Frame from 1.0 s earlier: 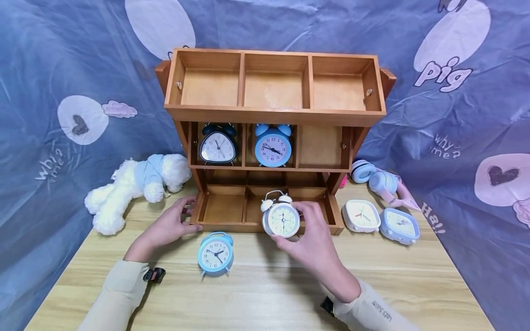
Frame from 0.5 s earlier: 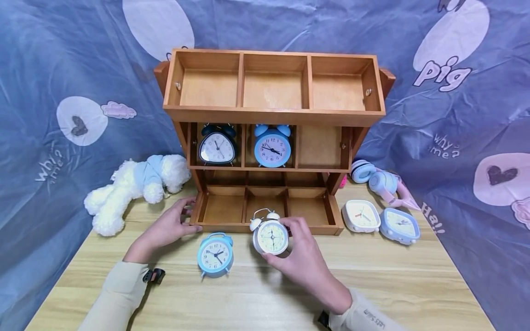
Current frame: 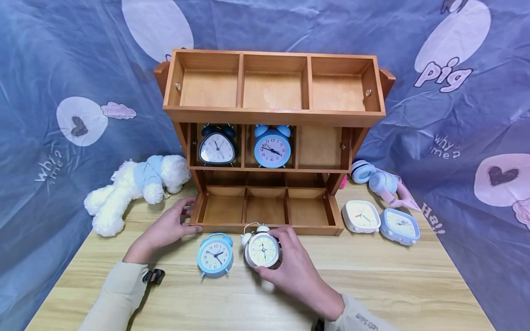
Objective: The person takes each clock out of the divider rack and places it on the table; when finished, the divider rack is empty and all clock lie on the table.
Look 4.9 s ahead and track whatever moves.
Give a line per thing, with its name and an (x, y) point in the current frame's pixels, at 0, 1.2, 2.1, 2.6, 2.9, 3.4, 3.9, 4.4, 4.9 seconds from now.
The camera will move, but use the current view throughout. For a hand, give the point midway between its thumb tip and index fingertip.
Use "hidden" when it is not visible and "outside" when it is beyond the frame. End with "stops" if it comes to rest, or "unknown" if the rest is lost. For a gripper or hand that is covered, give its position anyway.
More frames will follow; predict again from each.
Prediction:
right hand: (267, 255) (259, 261) (262, 229) (268, 198) (272, 182) (276, 161) (274, 147) (270, 143) (270, 143)

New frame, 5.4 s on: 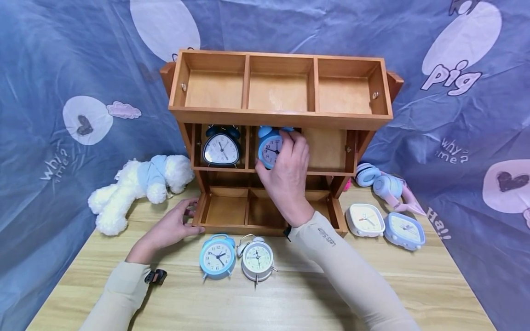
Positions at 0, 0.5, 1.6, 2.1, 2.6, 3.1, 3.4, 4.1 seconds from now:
blue twin-bell alarm clock: (276, 151) (276, 150) (279, 165) (280, 181) (285, 194) (288, 212) (289, 224) (294, 242)
right hand: (273, 144) (275, 143) (276, 160) (278, 177) (284, 192) (287, 210) (288, 223) (294, 243)

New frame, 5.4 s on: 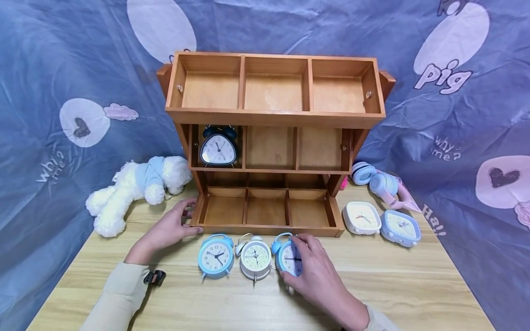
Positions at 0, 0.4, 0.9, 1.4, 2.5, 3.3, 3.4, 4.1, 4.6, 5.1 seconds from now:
right hand: (292, 258) (290, 259) (291, 259) (290, 253) (254, 198) (226, 159) (224, 155) (216, 147) stops

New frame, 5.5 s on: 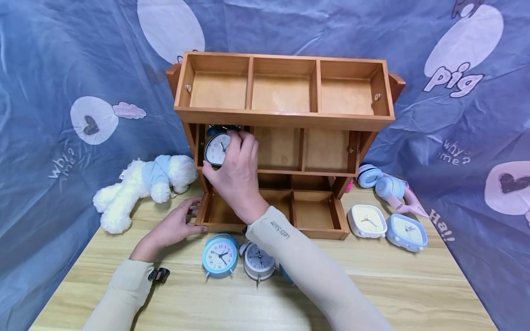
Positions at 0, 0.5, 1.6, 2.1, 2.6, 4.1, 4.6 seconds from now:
dark teal triangular alarm clock: (222, 149) (224, 154) (236, 175) (251, 187) (265, 197) (329, 237) (342, 253)
right hand: (219, 146) (222, 152) (232, 175) (248, 187) (265, 199) (331, 240) (343, 255)

